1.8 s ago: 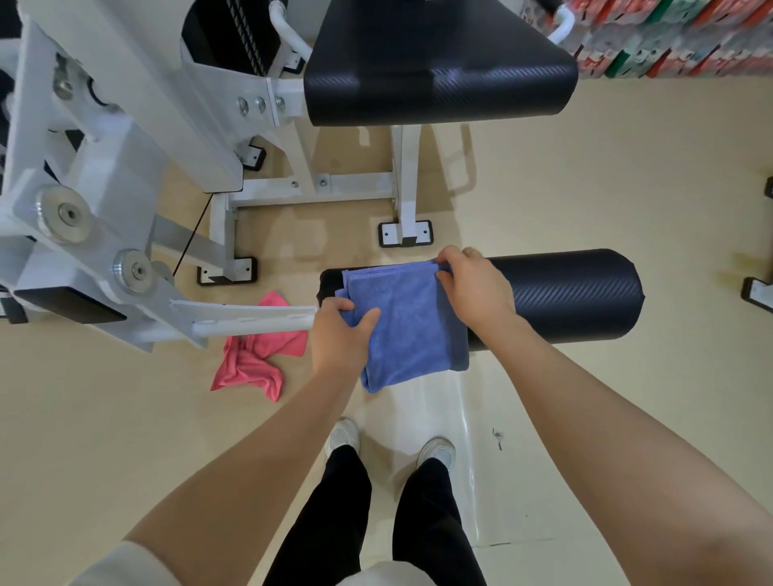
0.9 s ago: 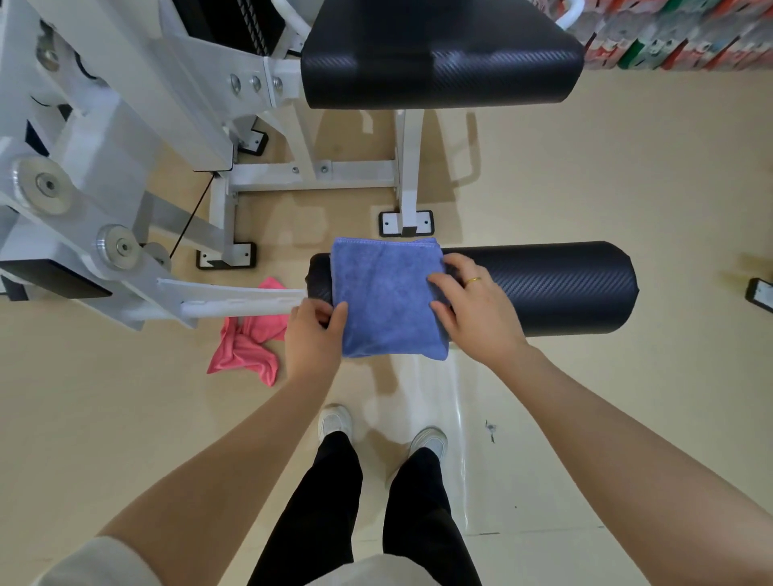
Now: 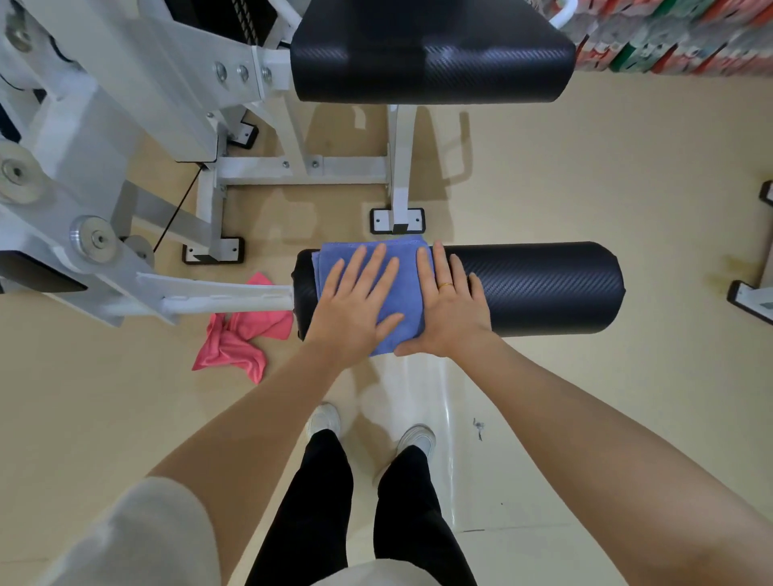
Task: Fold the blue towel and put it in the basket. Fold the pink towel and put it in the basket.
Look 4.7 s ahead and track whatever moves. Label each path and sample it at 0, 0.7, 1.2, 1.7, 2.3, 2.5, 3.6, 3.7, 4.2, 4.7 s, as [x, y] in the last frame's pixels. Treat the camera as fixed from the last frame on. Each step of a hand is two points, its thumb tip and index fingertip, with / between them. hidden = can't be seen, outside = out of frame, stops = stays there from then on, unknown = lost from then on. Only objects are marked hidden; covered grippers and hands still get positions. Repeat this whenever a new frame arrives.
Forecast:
blue towel: [372, 292] [385, 309] [668, 551] outside hidden hidden outside outside outside outside
left hand: [397, 313]/[392, 264] [371, 329]/[352, 248] [641, 457]/[644, 467] outside unknown
right hand: [388, 342]/[425, 245] [398, 285]/[402, 277] outside/[730, 537] outside unknown

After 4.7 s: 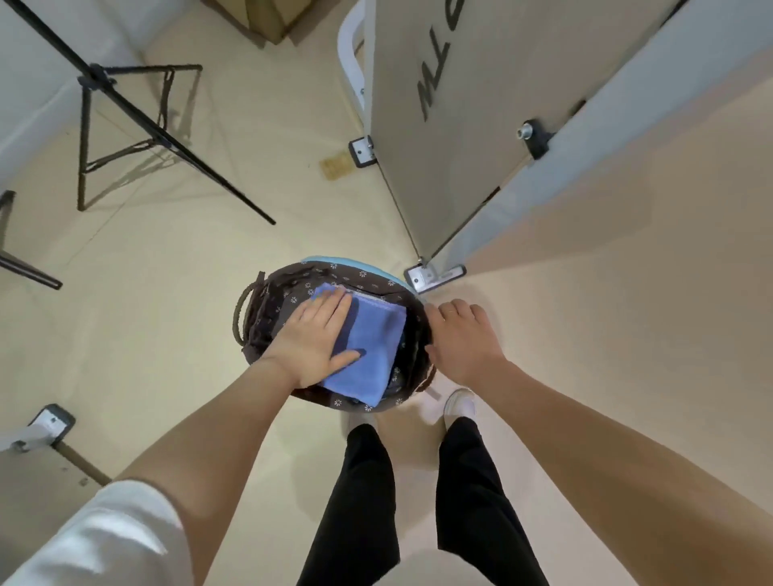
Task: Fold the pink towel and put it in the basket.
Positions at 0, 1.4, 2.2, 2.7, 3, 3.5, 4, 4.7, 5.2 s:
left hand: [365, 350]/[346, 288] outside outside outside outside outside outside outside outside
right hand: [428, 339]/[430, 302] outside outside outside outside outside outside outside outside

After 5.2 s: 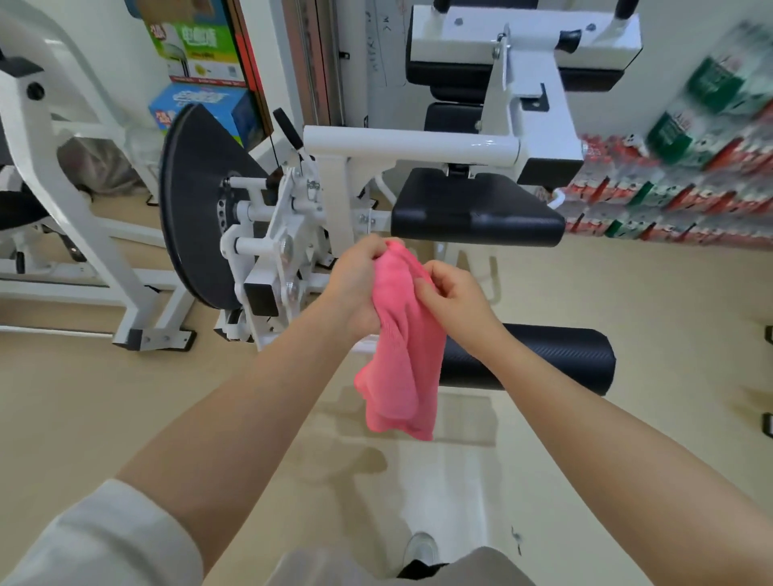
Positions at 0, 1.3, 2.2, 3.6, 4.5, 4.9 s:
pink towel: [402, 344] [449, 367] [461, 373] [397, 280] [402, 283] [433, 288]
left hand: [395, 257]/[399, 257] [475, 321]/[462, 272] [483, 320]/[473, 322] [412, 206]/[417, 205] [423, 196]/[419, 198] [420, 169]/[425, 171]
right hand: [411, 281]/[415, 298] [466, 285]/[465, 303] [492, 307]/[475, 316] [412, 202]/[411, 208] [411, 250]/[421, 273] [481, 325]/[495, 325]

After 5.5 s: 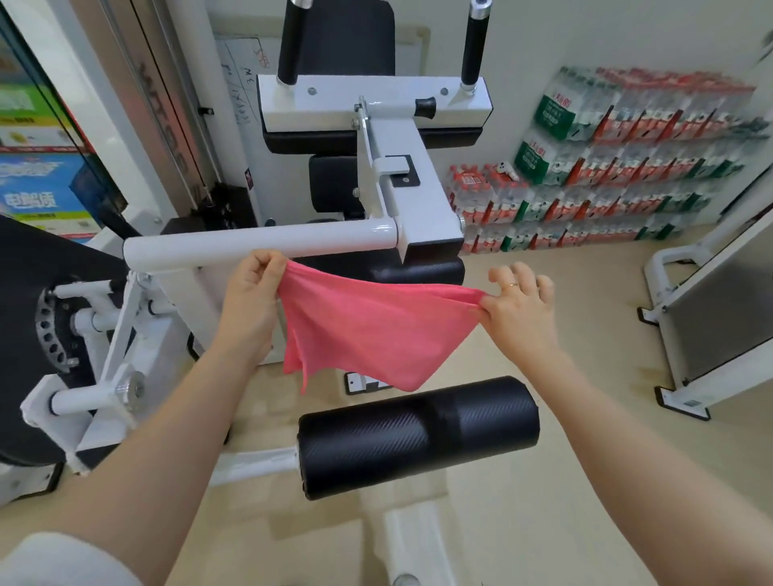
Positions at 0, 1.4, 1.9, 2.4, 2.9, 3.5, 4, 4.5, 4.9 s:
pink towel: [374, 324] [410, 443] [398, 430] [399, 432] [395, 433] [384, 426] [352, 438] [354, 446] [486, 547]
left hand: [279, 258]/[287, 262] [343, 444]/[341, 454] [317, 399]/[321, 412] [320, 399]/[309, 398] [415, 457]/[389, 410] [377, 430]/[374, 398] [320, 418]/[322, 427] [314, 429]/[305, 411] [465, 478]/[467, 492]
right hand: [486, 319]/[493, 320] [500, 456]/[496, 459] [457, 382]/[456, 385] [454, 380]/[461, 391] [458, 410]/[474, 405] [404, 405]/[399, 394] [333, 425]/[336, 412] [375, 445]/[379, 439] [526, 584]/[509, 526]

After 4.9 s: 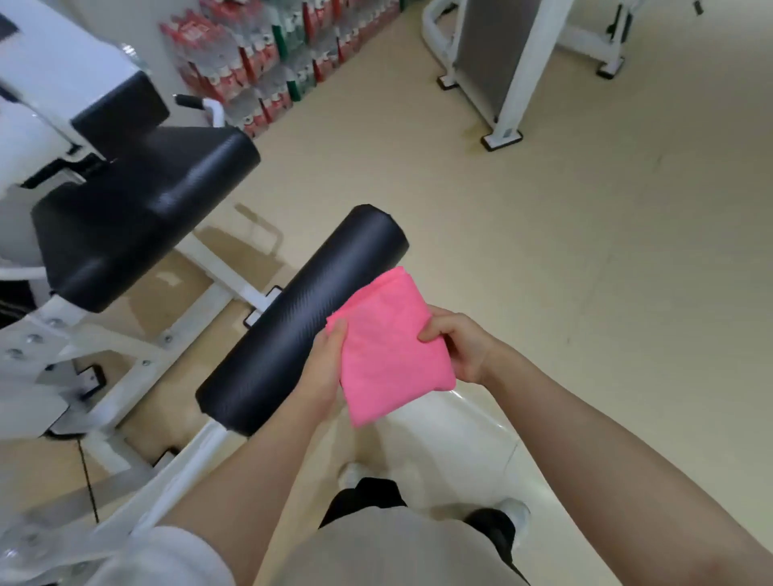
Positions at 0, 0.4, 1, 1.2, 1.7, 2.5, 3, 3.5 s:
pink towel: [393, 346] outside outside outside outside outside outside outside
left hand: [346, 315]/[362, 323] [751, 360]/outside outside outside outside outside outside outside
right hand: [425, 343]/[392, 317] outside outside outside outside outside outside outside

